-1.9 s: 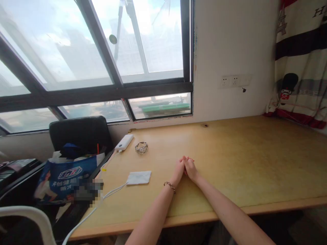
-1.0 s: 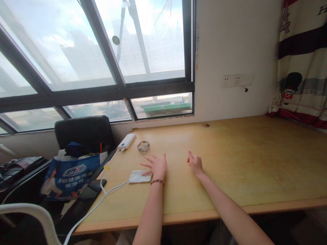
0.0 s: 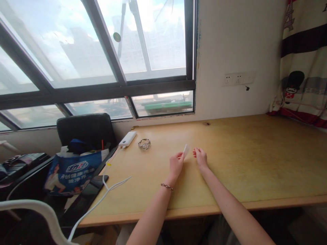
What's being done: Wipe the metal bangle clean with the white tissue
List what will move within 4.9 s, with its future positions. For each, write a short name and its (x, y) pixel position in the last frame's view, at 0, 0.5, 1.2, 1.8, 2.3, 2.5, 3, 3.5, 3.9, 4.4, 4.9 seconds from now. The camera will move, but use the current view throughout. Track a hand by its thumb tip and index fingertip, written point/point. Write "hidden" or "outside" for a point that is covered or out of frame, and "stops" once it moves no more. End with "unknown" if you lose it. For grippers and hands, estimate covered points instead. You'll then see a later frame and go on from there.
white tissue: (185, 150) (187, 154) (188, 155) (186, 154) (185, 154) (186, 155) (188, 153) (190, 155) (192, 151) (192, 151) (189, 148)
metal bangle: (145, 144) (145, 144) (145, 144) (145, 144) (145, 144) (145, 144) (145, 144) (154, 143) (162, 142) (188, 150) (185, 154)
left hand: (184, 154)/(185, 155) (186, 154)/(187, 155) (190, 155)/(190, 153) (181, 153)/(183, 151) (179, 152)/(179, 150) (180, 153)/(179, 149) (170, 149)/(170, 145) unknown
right hand: (195, 148)/(194, 150) (191, 150)/(188, 150) (189, 152)/(187, 153) (192, 150)/(191, 150) (193, 149)/(195, 149) (193, 148)/(191, 149) (192, 150)/(192, 150) (191, 151)/(191, 151) (195, 147)/(194, 147) (192, 148)/(190, 145) (196, 146)/(189, 146)

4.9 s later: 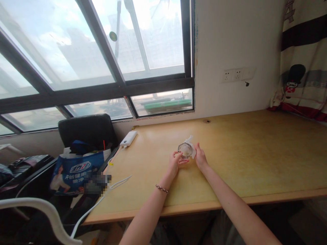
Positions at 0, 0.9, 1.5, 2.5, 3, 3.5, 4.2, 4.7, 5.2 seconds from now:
white tissue: (189, 146) (190, 154) (189, 154) (187, 158) (188, 158) (189, 154) (187, 158) (189, 156) (190, 156)
left hand: (183, 152)/(181, 152) (189, 158)/(186, 151) (190, 158)/(186, 152) (181, 154)/(184, 155) (187, 157)/(186, 150) (179, 151)/(184, 151) (185, 154)/(187, 152) (175, 150)/(184, 156) (186, 155)/(187, 152)
right hand: (197, 144)/(189, 144) (189, 151)/(189, 152) (187, 151)/(186, 151) (187, 153)/(185, 155) (188, 151)/(188, 156) (189, 151)/(189, 154) (186, 153)/(184, 155) (186, 154)/(186, 155) (190, 149)/(189, 150)

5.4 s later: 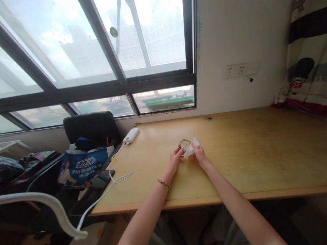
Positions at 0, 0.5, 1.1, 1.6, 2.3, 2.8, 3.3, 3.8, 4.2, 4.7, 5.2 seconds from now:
white tissue: (192, 148) (193, 147) (188, 153) (191, 153) (191, 153) (191, 153) (189, 158) (190, 156) (189, 158) (194, 148) (187, 151)
metal bangle: (185, 148) (187, 149) (186, 148) (187, 151) (187, 148) (187, 149) (185, 154) (186, 149) (185, 154) (193, 143) (185, 147)
left hand: (183, 149)/(186, 150) (184, 150)/(186, 152) (185, 151)/(186, 149) (187, 153)/(188, 150) (190, 154)/(189, 146) (188, 152)/(189, 148) (181, 149)/(184, 154) (183, 149)/(188, 151) (178, 147)/(185, 156) (191, 156)/(192, 155) (183, 152)/(184, 159)
right hand: (192, 143)/(191, 144) (196, 142)/(192, 141) (188, 150)/(188, 151) (191, 147)/(191, 151) (193, 145)/(190, 156) (189, 149)/(188, 153) (187, 151)/(188, 155) (188, 149)/(189, 154) (187, 152)/(188, 155) (192, 149)/(195, 144) (190, 147)/(189, 147)

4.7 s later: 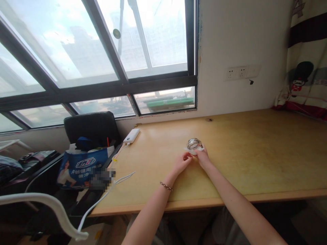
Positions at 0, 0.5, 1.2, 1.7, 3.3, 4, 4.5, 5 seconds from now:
white tissue: (195, 149) (188, 152) (175, 147) (186, 151) (186, 150) (184, 145) (175, 143) (174, 150)
metal bangle: (194, 144) (186, 148) (192, 149) (191, 150) (189, 151) (190, 153) (188, 150) (184, 149)
left hand: (192, 157)/(193, 156) (184, 153)/(185, 160) (170, 147)/(173, 152) (184, 153)/(187, 150) (191, 157)/(190, 150) (189, 155)/(190, 153) (192, 158)/(183, 142) (188, 153)/(183, 145)
right hand: (193, 150)/(196, 145) (191, 148)/(189, 148) (197, 145)/(194, 148) (195, 145)/(192, 148) (192, 147)/(192, 152) (193, 146)/(191, 150) (194, 146)/(189, 149) (191, 147)/(189, 146)

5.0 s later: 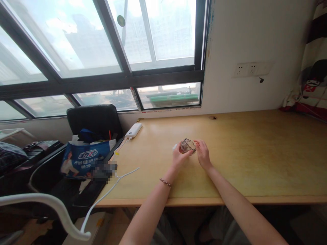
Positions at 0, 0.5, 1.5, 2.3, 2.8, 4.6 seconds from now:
white tissue: (177, 147) (187, 147) (190, 143) (181, 140) (186, 143) hidden
metal bangle: (188, 146) (189, 148) (197, 148) (195, 147) (200, 142) (198, 143)
left hand: (192, 151)/(187, 142) (181, 144)/(185, 141) (196, 156)/(201, 150) (192, 151)/(192, 141) (198, 157)/(198, 145) unknown
right hand: (195, 145)/(193, 143) (197, 144)/(196, 148) (200, 143)/(198, 144) (199, 143)/(199, 144) (207, 142)/(207, 141) (206, 141)/(206, 142)

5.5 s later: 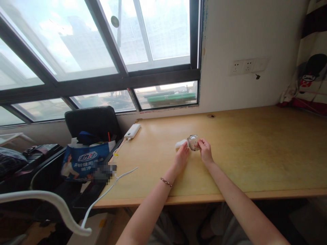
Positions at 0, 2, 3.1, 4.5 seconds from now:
white tissue: (181, 144) (180, 146) (188, 146) (187, 149)
metal bangle: (194, 143) (192, 143) (207, 131) (233, 126)
left hand: (183, 145)/(189, 141) (186, 145)/(190, 142) (183, 145)/(185, 145) (182, 146)/(183, 144)
right hand: (199, 140)/(198, 144) (199, 139)/(197, 143) (203, 138)/(204, 137) (221, 128)/(227, 125)

